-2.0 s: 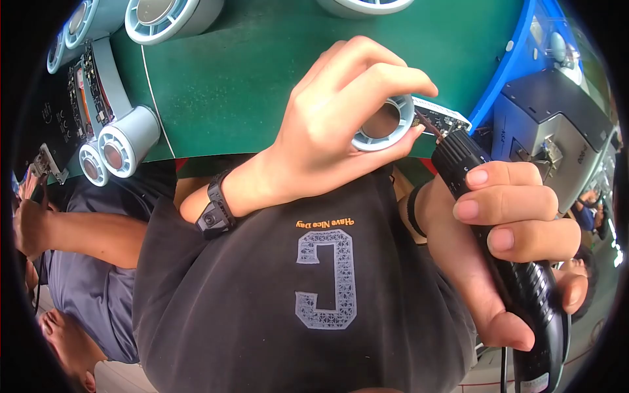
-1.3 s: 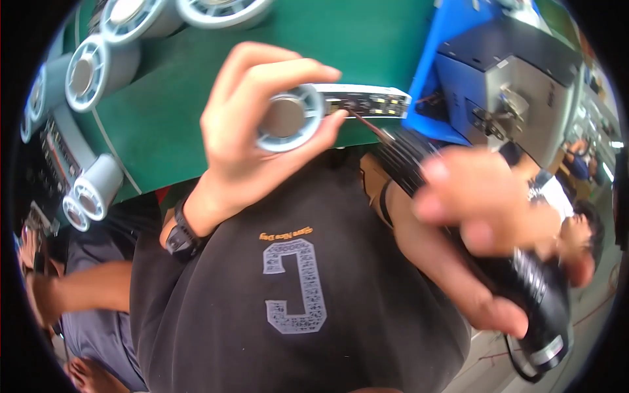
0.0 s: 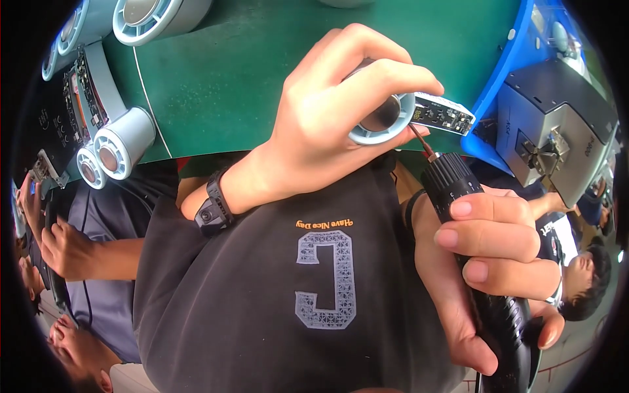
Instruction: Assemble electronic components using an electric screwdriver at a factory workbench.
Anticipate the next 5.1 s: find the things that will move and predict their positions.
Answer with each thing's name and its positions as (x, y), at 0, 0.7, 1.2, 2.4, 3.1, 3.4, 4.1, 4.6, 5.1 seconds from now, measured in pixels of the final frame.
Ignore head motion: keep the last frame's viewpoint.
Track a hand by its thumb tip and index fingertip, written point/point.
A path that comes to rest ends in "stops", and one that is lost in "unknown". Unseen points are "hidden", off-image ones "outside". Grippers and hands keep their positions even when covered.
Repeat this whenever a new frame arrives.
black electric screwdriver: (482, 265) (471, 266) (477, 281) (551, 269) (550, 255) (542, 244) (535, 238) (530, 232) (540, 235)
light blue handheld fan with exposed circuit board: (405, 113) (407, 114) (412, 109) (196, 59) stops
light blue handheld fan with exposed circuit board: outside outside outside (401, 41) (353, 92) (354, 96) (352, 100) (359, 102) (378, 99)
left hand: (408, 121)/(427, 84) (413, 121)/(431, 88) (415, 117)/(437, 90) (409, 99)/(444, 87) (388, 101)/(421, 73) (384, 105)/(421, 96) (370, 114)/(412, 109) (383, 110)/(415, 103) (383, 116)/(414, 101)
right hand: (465, 380)/(556, 341) (445, 382)/(542, 350) (444, 366)/(542, 337) (545, 327)/(581, 282) (558, 320)/(586, 269) (549, 321)/(582, 262) (551, 316)/(583, 264) (542, 325)/(588, 258) (539, 317)/(585, 250)

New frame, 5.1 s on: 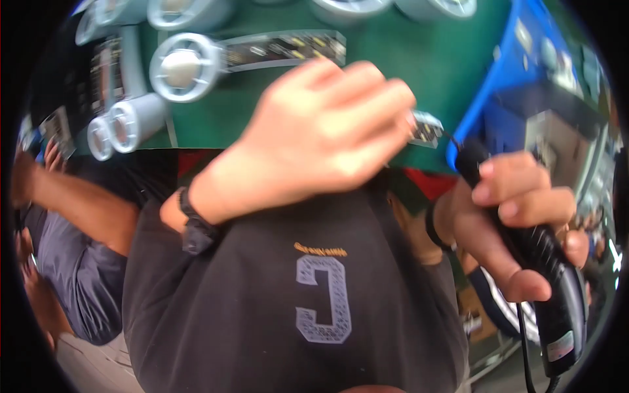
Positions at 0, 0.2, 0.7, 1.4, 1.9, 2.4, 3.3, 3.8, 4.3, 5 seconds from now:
black electric screwdriver: (531, 246) (545, 241) (508, 219) (476, 217) (486, 217) (524, 236) (560, 262) (577, 228) (518, 269) (511, 245)
light blue handheld fan with exposed circuit board: (378, 120) (423, 133) (420, 116) (418, 124) (426, 133) (379, 126) (362, 114) (369, 117) (371, 128) (372, 131)
left hand: (380, 133)/(409, 119) (401, 140)/(398, 136) (401, 135)/(395, 128) (408, 126)/(392, 124) (403, 139)/(393, 134) (390, 135)/(411, 118) (392, 128)/(419, 118) (387, 133)/(413, 125) (388, 137)/(411, 127) (386, 146)/(407, 130)
right hand: (533, 335)/(579, 252) (541, 283)/(569, 210) (537, 277)/(537, 185) (514, 268)/(523, 215) (517, 248)/(540, 198) (519, 256)/(535, 192) (559, 338)/(585, 266) (596, 301)/(596, 229) (504, 364)/(540, 281) (495, 339)/(535, 265)

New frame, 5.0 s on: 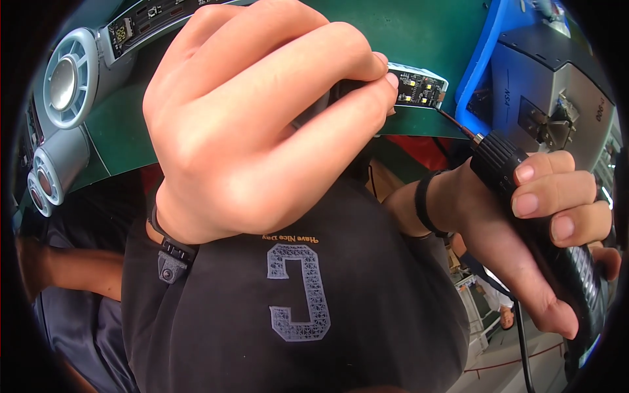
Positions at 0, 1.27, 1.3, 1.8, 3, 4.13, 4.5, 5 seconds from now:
black electric screwdriver: (550, 231) (595, 241) (594, 236) (573, 242) (536, 246) (528, 241) (514, 230) (504, 184)
light blue handheld fan with exposed circuit board: (334, 90) (298, 82) (295, 86) (329, 102) (344, 93) (350, 105) (345, 114) (330, 92)
left hand: (360, 110)/(393, 77) (322, 86)/outside (317, 91)/(304, 1) (336, 109)/(347, 38) (339, 99)/(350, 38) (367, 129)/(366, 83) (352, 134)/(342, 90) (340, 122)/(317, 76)

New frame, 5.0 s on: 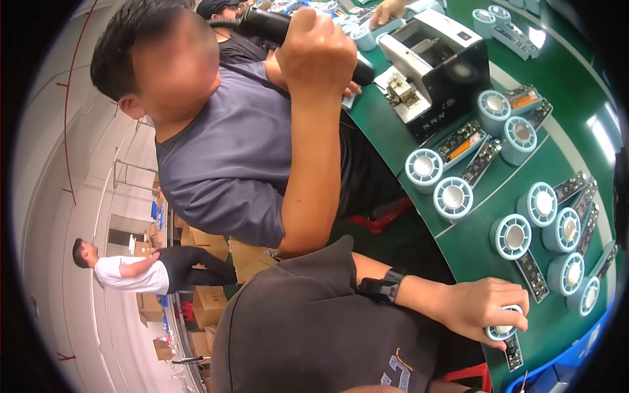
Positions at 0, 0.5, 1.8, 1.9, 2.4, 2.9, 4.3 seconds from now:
black electric screwdriver: outside (525, 387) hidden hidden hidden hidden outside
left hand: (496, 348)/(517, 328) (480, 378)/(509, 336) (496, 332)/(528, 318) (495, 331)/(528, 313) (498, 324)/(527, 313) (501, 332)/(529, 323) (505, 341)/(530, 328)

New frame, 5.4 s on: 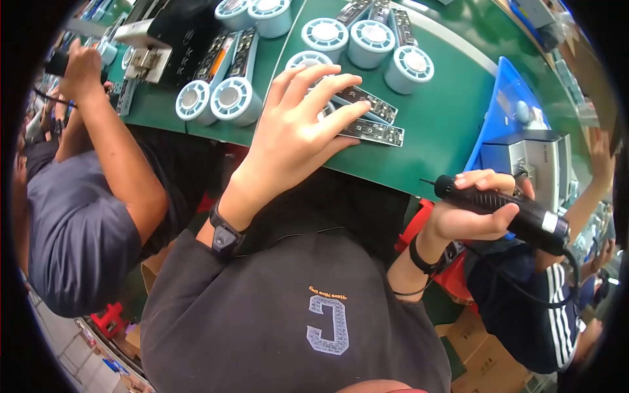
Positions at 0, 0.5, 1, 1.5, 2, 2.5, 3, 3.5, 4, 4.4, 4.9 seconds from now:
black electric screwdriver: (496, 206) (503, 204) (536, 226) (540, 245) (517, 231) (531, 267) (567, 225) (554, 233) (542, 224) (535, 220) (523, 184)
light blue handheld fan with exposed circuit board: (336, 86) (292, 72) (284, 69) stops
light blue handheld fan with exposed circuit board: (339, 123) (308, 103) (306, 108) stops
light blue handheld fan with exposed circuit board: (408, 57) (408, 57) (408, 57) (400, 111) (408, 97) (388, 155) (402, 159) (402, 156) (401, 159) (395, 156) (411, 150)
left hand: (346, 137)/(366, 109) (319, 127)/(344, 90) (415, 110)/(435, 78) (405, 137)/(423, 128) (409, 104)/(434, 89) (386, 172)/(404, 166) (404, 179)/(418, 165) (408, 176)/(421, 157) (410, 177)/(417, 160) (401, 173)/(408, 155) (413, 168)/(427, 151)
right hand: (524, 216)/(522, 176) (524, 207)/(522, 169) (589, 280)/(593, 210) (583, 289)/(596, 235) (501, 228)/(530, 196) (550, 308)/(583, 264) (595, 250)/(595, 210) (588, 272)/(589, 213) (578, 266)/(582, 197) (570, 264)/(576, 189) (576, 227)/(563, 180)

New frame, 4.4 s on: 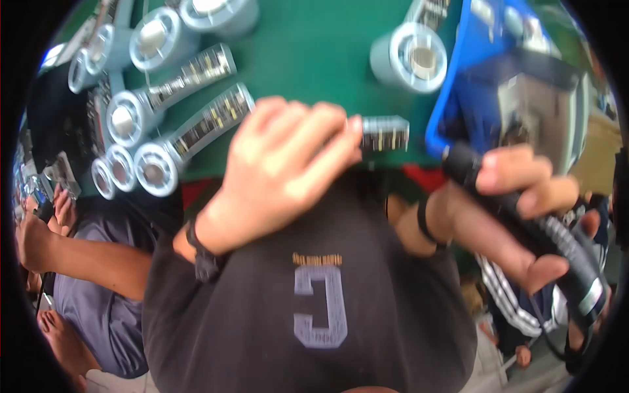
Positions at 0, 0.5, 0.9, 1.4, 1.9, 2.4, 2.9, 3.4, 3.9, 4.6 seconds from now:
black electric screwdriver: (526, 221) (516, 164) (497, 186) (510, 171) (527, 203) (537, 221) (576, 205) (535, 219) (503, 222) (517, 212)
light blue handheld fan with exposed circuit board: (319, 138) (341, 123) (344, 134) (360, 129) (372, 135) (338, 132) (330, 130) (334, 128) (339, 130) (360, 127)
left hand: (339, 148)/(340, 127) (355, 136)/(366, 114) (352, 140)/(374, 120) (368, 141)/(385, 119) (387, 152)/(398, 131) (357, 142)/(373, 120) (341, 146)/(358, 122) (340, 149)/(357, 121) (347, 145)/(365, 118) (366, 143)/(388, 119)
right hand: (555, 301)/(593, 199) (572, 274)/(578, 191) (536, 308)/(551, 182) (550, 280)/(549, 177) (563, 264)/(557, 187) (544, 311)/(555, 243) unknown

